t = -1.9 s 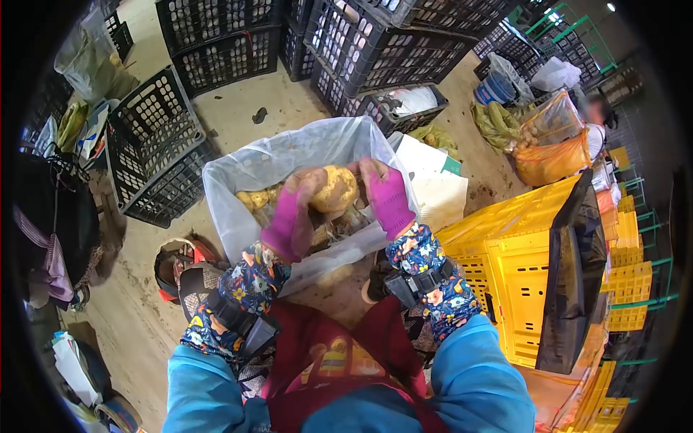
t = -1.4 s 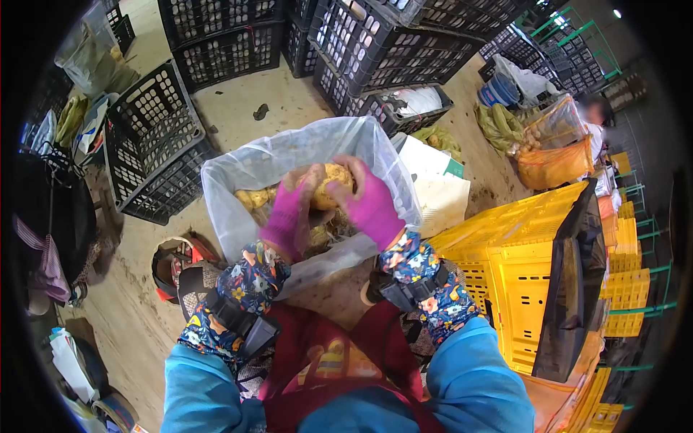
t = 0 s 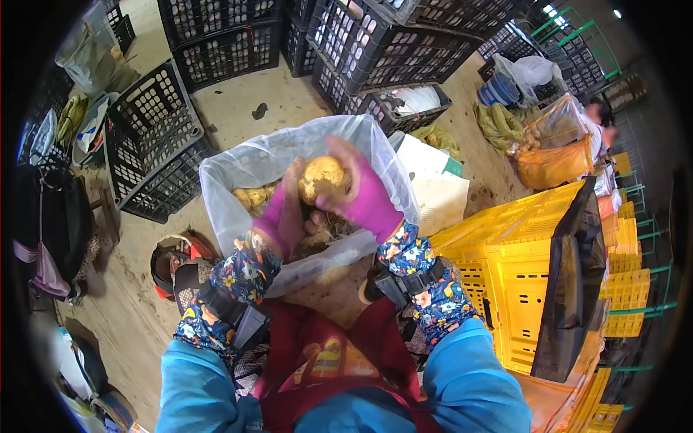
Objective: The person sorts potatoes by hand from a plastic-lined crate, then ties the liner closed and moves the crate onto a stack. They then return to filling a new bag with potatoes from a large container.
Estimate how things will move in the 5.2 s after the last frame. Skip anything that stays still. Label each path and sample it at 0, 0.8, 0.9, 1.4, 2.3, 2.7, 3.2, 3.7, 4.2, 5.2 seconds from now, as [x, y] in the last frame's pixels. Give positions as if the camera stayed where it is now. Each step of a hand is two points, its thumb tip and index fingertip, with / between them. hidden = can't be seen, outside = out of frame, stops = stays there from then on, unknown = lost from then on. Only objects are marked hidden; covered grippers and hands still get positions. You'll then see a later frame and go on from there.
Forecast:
large muddy yellow potato: [323, 180] [335, 168] [331, 168] [330, 177] [331, 181] [339, 174] [328, 188] [592, 269] hidden hidden
left hand: [300, 160]/[326, 183] [311, 166]/[319, 189] [317, 168]/[310, 166] [325, 175]/[324, 152] [307, 163]/[314, 161] [305, 178]/[309, 155] [317, 181]/[318, 166] [200, 168]/[216, 153] [181, 160]/[198, 148] [221, 157]/[227, 151]
right hand: [321, 181]/[328, 150] [329, 172]/[333, 153] [337, 162]/[337, 152] [322, 190]/[343, 151] [324, 191]/[338, 157] [326, 188]/[340, 147] [323, 198]/[340, 156] [581, 214]/[564, 158] [247, 260]/[243, 249] [270, 201]/[271, 182]

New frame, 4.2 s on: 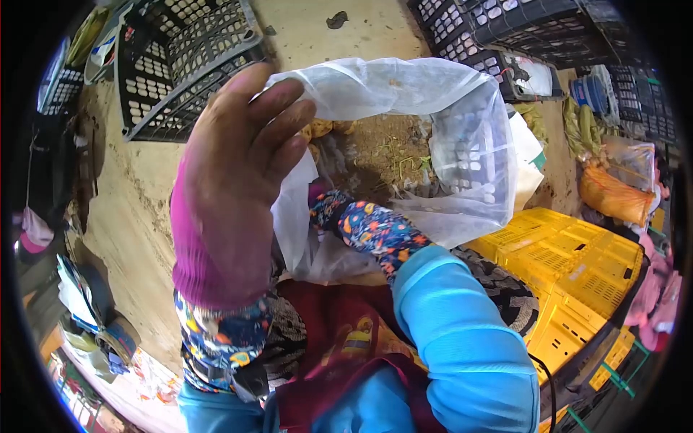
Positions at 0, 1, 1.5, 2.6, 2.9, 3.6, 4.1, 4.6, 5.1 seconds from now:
blemished yellow potato: hidden [368, 149] [459, 249] [465, 215] [566, 249] hidden hidden hidden hidden
small round yellow potato: hidden [404, 188] [523, 204] [466, 257] [539, 308] hidden hidden hidden hidden
mud-streaked yellow potato: [369, 186] [369, 186] [369, 186] [369, 186] [369, 186] [369, 186] [429, 203] [484, 221] [505, 232]
left hand: [220, 111]/[262, 78] [322, 117]/[324, 92] [484, 234]/[481, 196] [480, 196]/[471, 175] [472, 149]/[474, 125] [185, 115]/[281, 66] [214, 92]/[278, 74] [474, 259]/[491, 193] [502, 276]/[512, 205]
right hand: [294, 205]/[290, 190] [363, 168]/[362, 132] [545, 197]/[527, 177] [480, 216]/[477, 188] [579, 270]/[554, 239] [571, 206]/[546, 177] [332, 138]/[342, 122] [468, 224]/[484, 179] [508, 227]/[508, 203]

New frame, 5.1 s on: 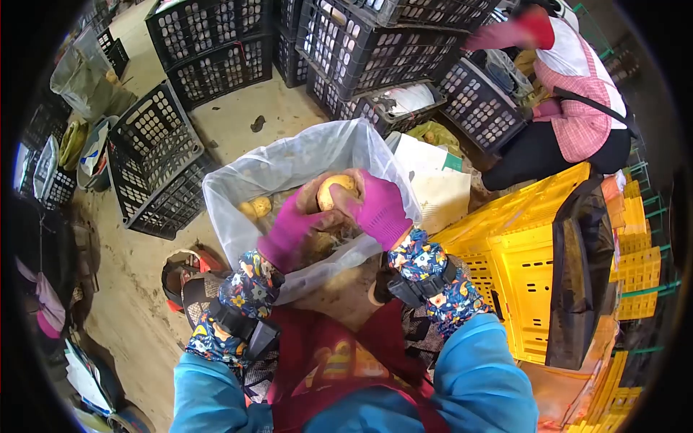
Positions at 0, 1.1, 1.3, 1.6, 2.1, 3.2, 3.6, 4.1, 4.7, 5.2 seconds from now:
mud-streaked yellow potato: [337, 194] [320, 201] [325, 202] [332, 194] [331, 197] hidden hidden hidden hidden hidden
oval pale yellow potato: [261, 206] [261, 206] [261, 206] [261, 206] [261, 206] [261, 206] [246, 209] [252, 213] [260, 219] [324, 194]
spotted yellow potato: [247, 210] [247, 210] [247, 210] [247, 210] [247, 210] [247, 210] hidden hidden hidden [305, 232]
left hand: [342, 217]/[338, 178] [317, 187]/[307, 190] [303, 175]/[307, 190] [310, 182]/[309, 178] [312, 188]/[314, 172] [184, 175]/[209, 170] [164, 174]/[188, 173] [165, 184]/[193, 173] [191, 167]/[213, 164] [313, 197]/[309, 171]
right hand: [336, 189]/[345, 181] [316, 228]/[323, 184] [313, 229]/[325, 182] [318, 216]/[335, 171] [327, 221]/[337, 170] [539, 169]/[501, 132] [257, 218]/[263, 208] [273, 243]/[271, 229] [257, 232]/[250, 221] [351, 173]/[301, 192]

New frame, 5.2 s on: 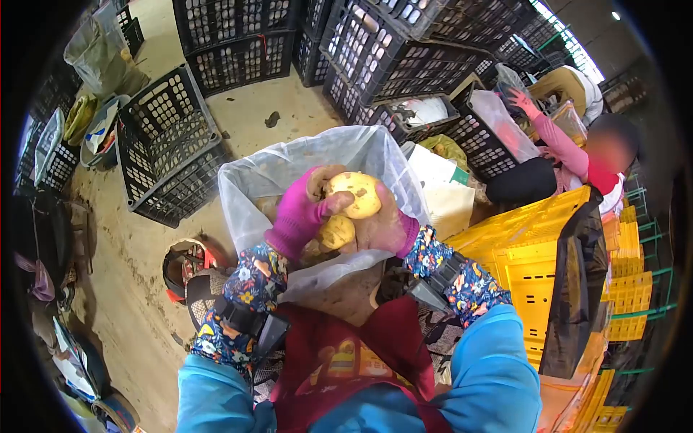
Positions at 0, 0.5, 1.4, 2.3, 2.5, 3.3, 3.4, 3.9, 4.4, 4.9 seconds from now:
oval pale yellow potato: [354, 195] [398, 181] [402, 206] hidden hidden hidden hidden hidden hidden hidden
spotted yellow potato: [336, 231] [358, 201] [406, 170] hidden hidden hidden hidden hidden hidden hidden
white mesh liner bag: [319, 208] [319, 208] [319, 208] [319, 208] [319, 208] [296, 193] [290, 193] [294, 191] [247, 151] [100, 372]
left hand: [346, 197]/[341, 171] [369, 219]/[356, 177] [333, 178]/[350, 179] [234, 236]/[233, 238] [221, 226]/[224, 232] [192, 210]/[202, 210] [207, 206]/[207, 210] [300, 222]/[211, 147] [155, 171]/[158, 141] unknown
right hand: [384, 178]/[330, 192] [427, 175]/[371, 173] [371, 234]/[400, 171] [518, 212]/[507, 195] [421, 212]/[427, 205] [399, 127]/[392, 127] [386, 114]/[383, 105] [340, 132]/[336, 125] [328, 209]/[327, 148] outside/[138, 390]

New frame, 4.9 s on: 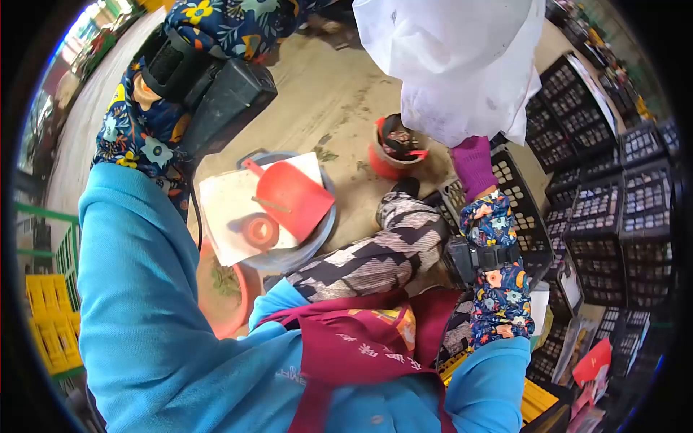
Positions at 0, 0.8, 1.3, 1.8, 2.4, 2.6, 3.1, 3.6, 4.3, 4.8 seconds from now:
white mesh liner bag: [460, 60] [105, 251] [104, 297] [119, 317] [150, 337] [159, 322] [154, 330] [120, 329] [104, 331] [143, 292]
left hand: [230, 40]/[243, 24] [72, 319]/[72, 310] [107, 313]/[69, 290] [58, 325]/[56, 317] [128, 321]/[110, 298] [117, 314]/[115, 296] [112, 329]/[113, 322] [82, 339]/[84, 332] [58, 328]/[54, 318] [118, 283]/[107, 261]
right hand: [416, 113]/[431, 83] [128, 226]/[139, 217] [100, 300]/[110, 290] [177, 293]/[180, 287] [121, 305]/[123, 296] [158, 306]/[149, 283] [132, 298]/[132, 290] [88, 303]/[94, 289] [75, 297]/[74, 281] [123, 258]/[124, 252]

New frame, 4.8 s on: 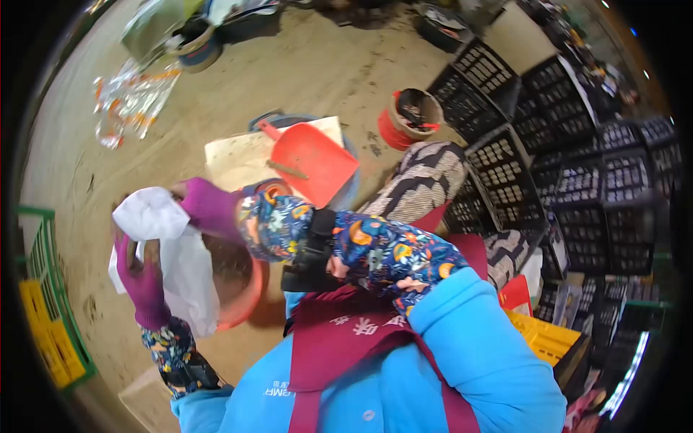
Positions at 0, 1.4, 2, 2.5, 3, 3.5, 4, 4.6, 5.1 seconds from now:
white mesh liner bag: [173, 254] [466, 230] [510, 197] [537, 45] [548, 3] [552, 11] [530, 33] [534, 57] [534, 57]
black plastic crate: [493, 189] [474, 205] [511, 187] [519, 19] outside [539, 1] [517, 27] [522, 58] [522, 58]
left hand: [153, 241]/[139, 216] [478, 148]/[476, 144] [537, 132]/[524, 123] unknown
right hand: [160, 210]/[158, 207] [513, 204]/[517, 201] [574, 224]/[569, 227] [660, 133]/[654, 138] [640, 123]/[635, 124] [626, 125]/[621, 128] [609, 98]/[606, 107] [599, 116]/[602, 127] [593, 123]/[597, 134]

